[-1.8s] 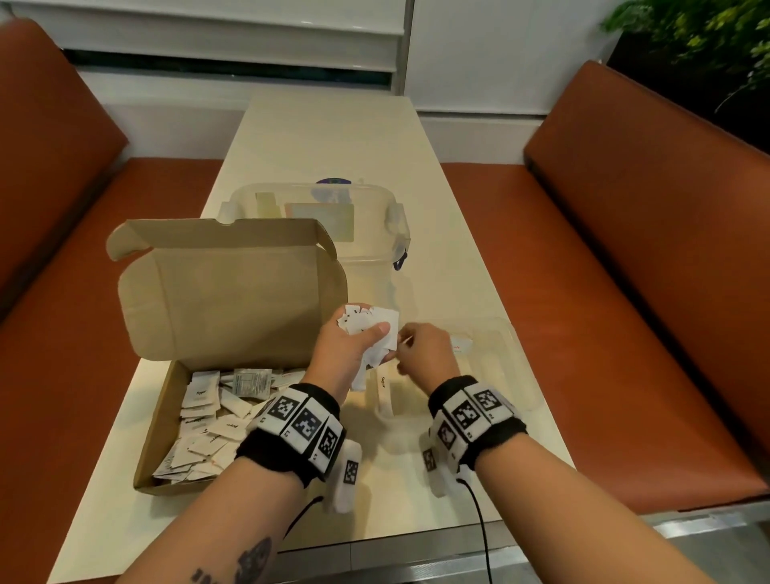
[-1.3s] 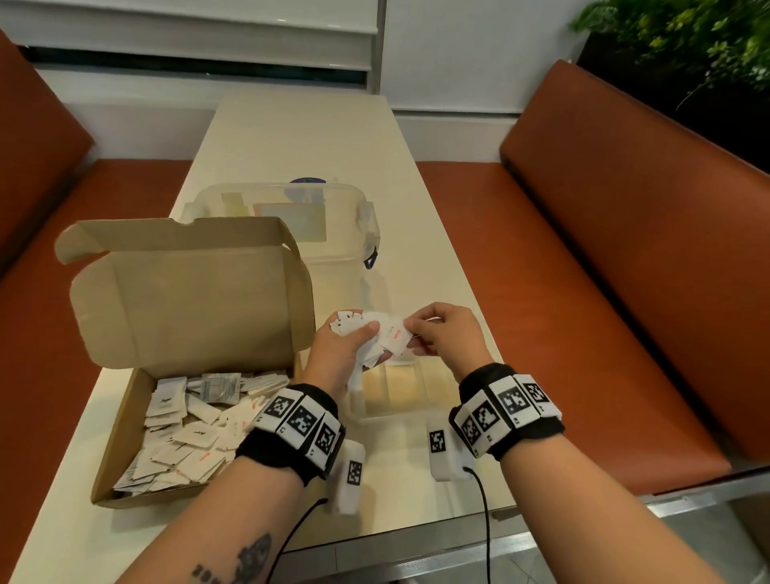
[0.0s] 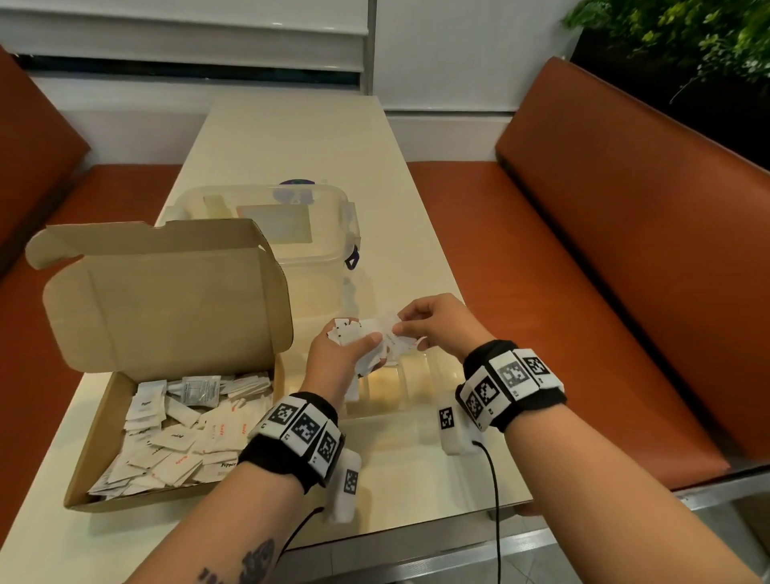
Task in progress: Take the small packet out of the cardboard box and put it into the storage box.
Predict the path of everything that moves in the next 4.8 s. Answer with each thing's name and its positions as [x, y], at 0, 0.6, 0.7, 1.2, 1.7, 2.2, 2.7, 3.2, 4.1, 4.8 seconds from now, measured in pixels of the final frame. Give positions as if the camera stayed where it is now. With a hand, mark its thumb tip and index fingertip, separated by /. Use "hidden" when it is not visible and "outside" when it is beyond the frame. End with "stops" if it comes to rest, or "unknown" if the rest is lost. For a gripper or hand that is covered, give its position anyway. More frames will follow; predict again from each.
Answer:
bunch of small white packets: [360, 341] [343, 346] [342, 346] [345, 347] [343, 347] [335, 343] [335, 338] [341, 346] stops
small white packet with red print: hidden hidden hidden hidden hidden [364, 336] [375, 348] [383, 343] [409, 344] hidden
left hand: [377, 337]/[366, 324] [359, 341]/[348, 330] [359, 340]/[346, 328] [361, 342]/[349, 330] [364, 347]/[354, 331] [350, 334]/[343, 325] [352, 326]/[345, 317] [368, 348]/[352, 333] [353, 347]/[344, 336] [357, 340]/[347, 334]
right hand: [395, 328]/[397, 325] [416, 325]/[411, 326] [417, 325]/[412, 326] [417, 327]/[409, 327] [369, 327]/[365, 328] [375, 326]/[376, 325] [373, 335]/[375, 330] [384, 336]/[388, 334] [423, 325]/[414, 328] [365, 338]/[368, 341]

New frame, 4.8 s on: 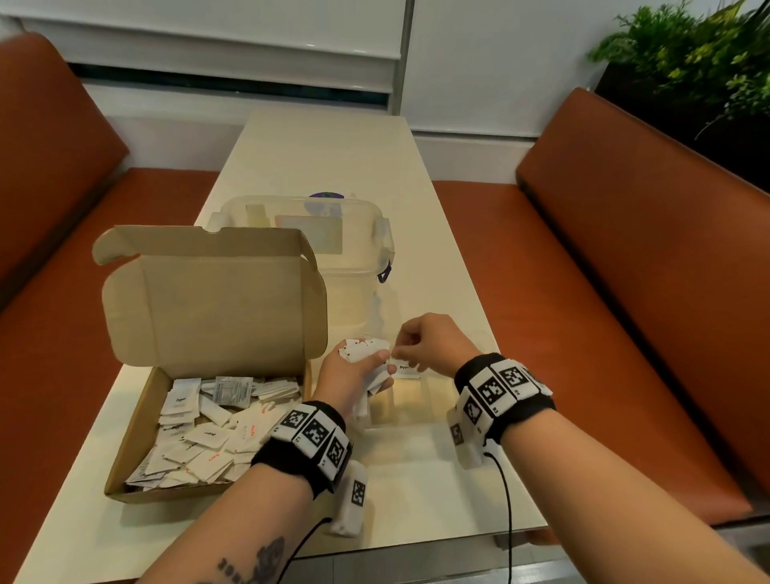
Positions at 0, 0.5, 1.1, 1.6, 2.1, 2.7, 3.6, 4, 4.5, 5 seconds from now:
bunch of small white packets: [367, 359] [368, 361] [375, 360] [380, 363] [361, 362] [360, 367] [360, 368] [360, 365] [379, 357] [386, 363]
small white packet with dark print: hidden hidden [391, 351] [409, 363] [404, 340] [405, 366] [403, 367] hidden hidden hidden
left hand: [388, 352]/[378, 345] [358, 326]/[379, 339] [364, 340]/[374, 338] [391, 357]/[389, 341] [369, 350]/[364, 338] [367, 358]/[365, 346] [367, 358]/[366, 348] [378, 350]/[368, 341] [388, 360]/[387, 342] [398, 372]/[397, 348]
right hand: [395, 351]/[398, 353] [370, 362]/[383, 349] [404, 342]/[396, 339] [400, 343]/[403, 327] [410, 340]/[410, 338] [412, 348]/[408, 349] [416, 342]/[409, 345] [374, 363]/[379, 356] [401, 356]/[410, 355] [400, 338]/[404, 334]

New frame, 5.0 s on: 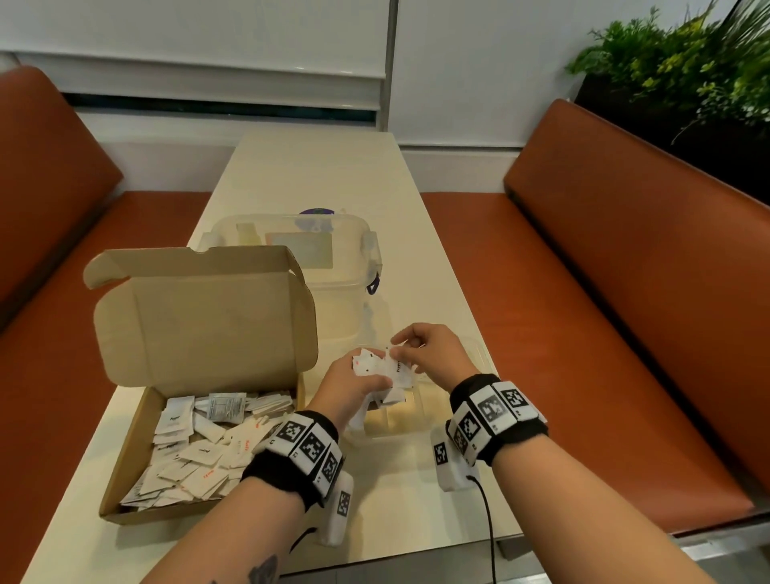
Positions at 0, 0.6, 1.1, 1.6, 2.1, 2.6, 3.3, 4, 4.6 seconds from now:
bunch of small white packets: [377, 373] [363, 365] [350, 375] [350, 375] [350, 375] [349, 374] [359, 364] [348, 372] [346, 377]
small white packet with dark print: [399, 365] [393, 367] [396, 371] [392, 377] [393, 379] [395, 381] hidden hidden hidden
small white packet with dark print: hidden hidden hidden hidden hidden hidden [387, 357] [399, 369] [394, 378]
left hand: [389, 382]/[388, 357] [377, 366]/[368, 345] [361, 375]/[353, 358] [363, 377]/[354, 362] [362, 377]/[355, 362] [362, 372]/[355, 358] [374, 360]/[364, 345] [360, 371]/[353, 355] [360, 377]/[354, 361]
right hand: [390, 348]/[393, 344] [396, 368]/[391, 353] [415, 362]/[408, 359] [414, 357]/[406, 357] [405, 369]/[404, 370] [380, 361]/[378, 360] [398, 354]/[405, 351] [420, 369]/[417, 361] [412, 365]/[402, 373]

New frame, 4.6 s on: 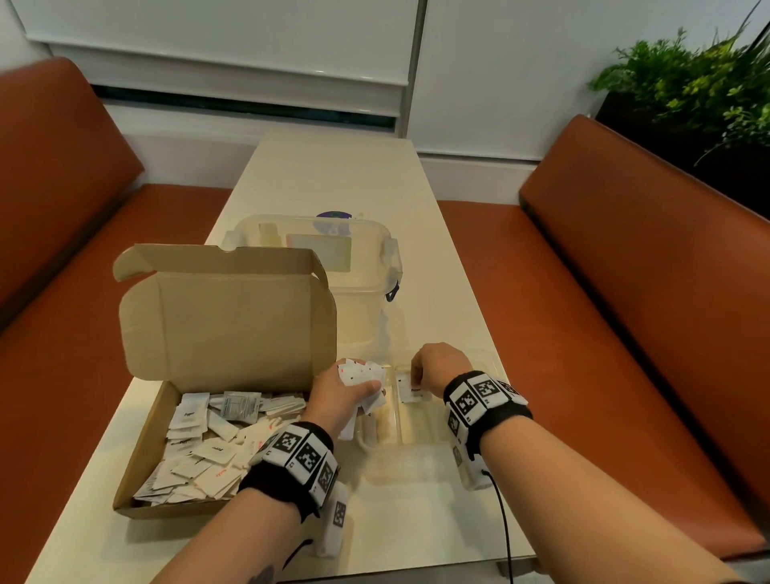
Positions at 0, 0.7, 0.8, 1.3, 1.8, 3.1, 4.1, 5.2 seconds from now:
bunch of small white packets: [361, 383] [362, 383] [362, 383] [367, 374] [382, 374] [382, 374] [364, 385] [366, 384]
left hand: [376, 385]/[369, 367] [377, 381]/[369, 367] [377, 382]/[368, 366] [388, 370]/[378, 360] [384, 358]/[388, 354] [401, 385]/[395, 363] [378, 389]/[371, 372] [380, 391]/[374, 373]
right hand: [427, 375]/[416, 382] [418, 377]/[419, 369] [418, 376]/[419, 365] [380, 388]/[395, 378] [405, 380]/[412, 377] [413, 358]/[420, 350] [425, 380]/[422, 374] [408, 368]/[406, 364]

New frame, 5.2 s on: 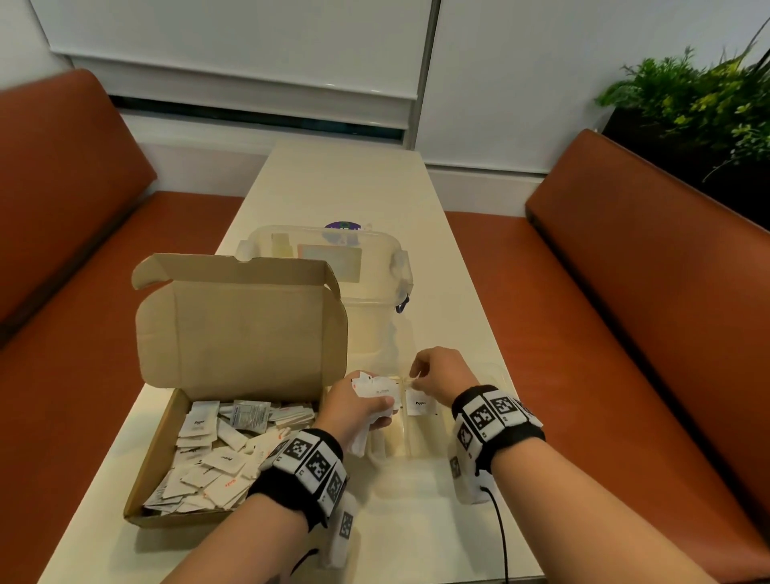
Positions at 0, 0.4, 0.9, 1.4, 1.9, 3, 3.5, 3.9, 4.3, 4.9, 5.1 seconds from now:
bunch of small white packets: [375, 396] [389, 391] [395, 392] [400, 390] [370, 401] [370, 405] [370, 405] [385, 398] [398, 404] [375, 407] [369, 410]
small white packet with dark print: hidden hidden [441, 395] [427, 388] [424, 400] [418, 404] [419, 408] hidden hidden hidden hidden
left hand: [390, 404]/[384, 385] [405, 378]/[401, 373] [407, 384]/[405, 374] [421, 387]/[413, 374] [385, 396]/[381, 384] [384, 402]/[378, 389] [385, 403]/[380, 390] [390, 372]/[393, 376] [417, 400]/[413, 387] [394, 395]/[392, 388] [385, 395]/[383, 390]
right hand: [418, 380]/[415, 376] [411, 390]/[415, 379] [447, 383]/[443, 381] [430, 392]/[439, 384] [433, 387]/[431, 389] [432, 377]/[421, 380] [422, 387]/[412, 387] [402, 403]/[404, 382] [426, 392]/[423, 389] [422, 391]/[425, 389] [433, 392]/[428, 391]

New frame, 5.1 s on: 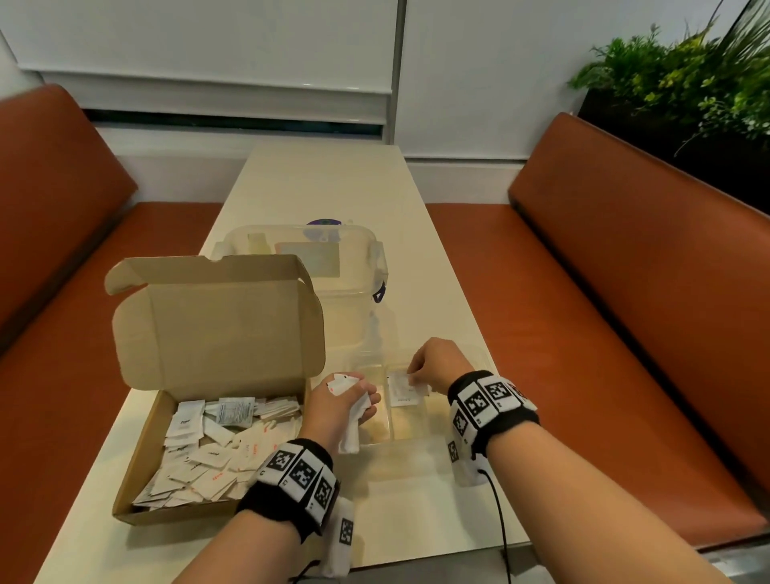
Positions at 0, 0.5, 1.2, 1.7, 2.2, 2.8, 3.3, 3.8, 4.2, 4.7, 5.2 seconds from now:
bunch of small white packets: [350, 397] [351, 398] [350, 397] [351, 399] [352, 398] [350, 399] [357, 398] [357, 398] [357, 399] [356, 400] [368, 390]
small white packet: [403, 387] [399, 391] [399, 391] [399, 392] [398, 393] [415, 379] [434, 377] [430, 375] [429, 376] [428, 376] hidden
left hand: [365, 382]/[363, 378] [365, 385]/[365, 382] [365, 387]/[365, 383] [366, 388]/[366, 383] [367, 388]/[366, 384] [368, 388]/[366, 384] [373, 388]/[372, 383] [375, 388]/[372, 382] [375, 390]/[372, 384] [373, 392]/[372, 385] [361, 352]/[382, 368]
right hand: [413, 377]/[409, 375] [412, 379]/[409, 373] [408, 389]/[409, 385] [409, 389]/[410, 384] [408, 388]/[404, 381] [420, 374]/[421, 368] [446, 363]/[442, 365] [447, 358]/[440, 362] [443, 364]/[438, 366] [438, 367]/[436, 367] [374, 385]/[365, 357]

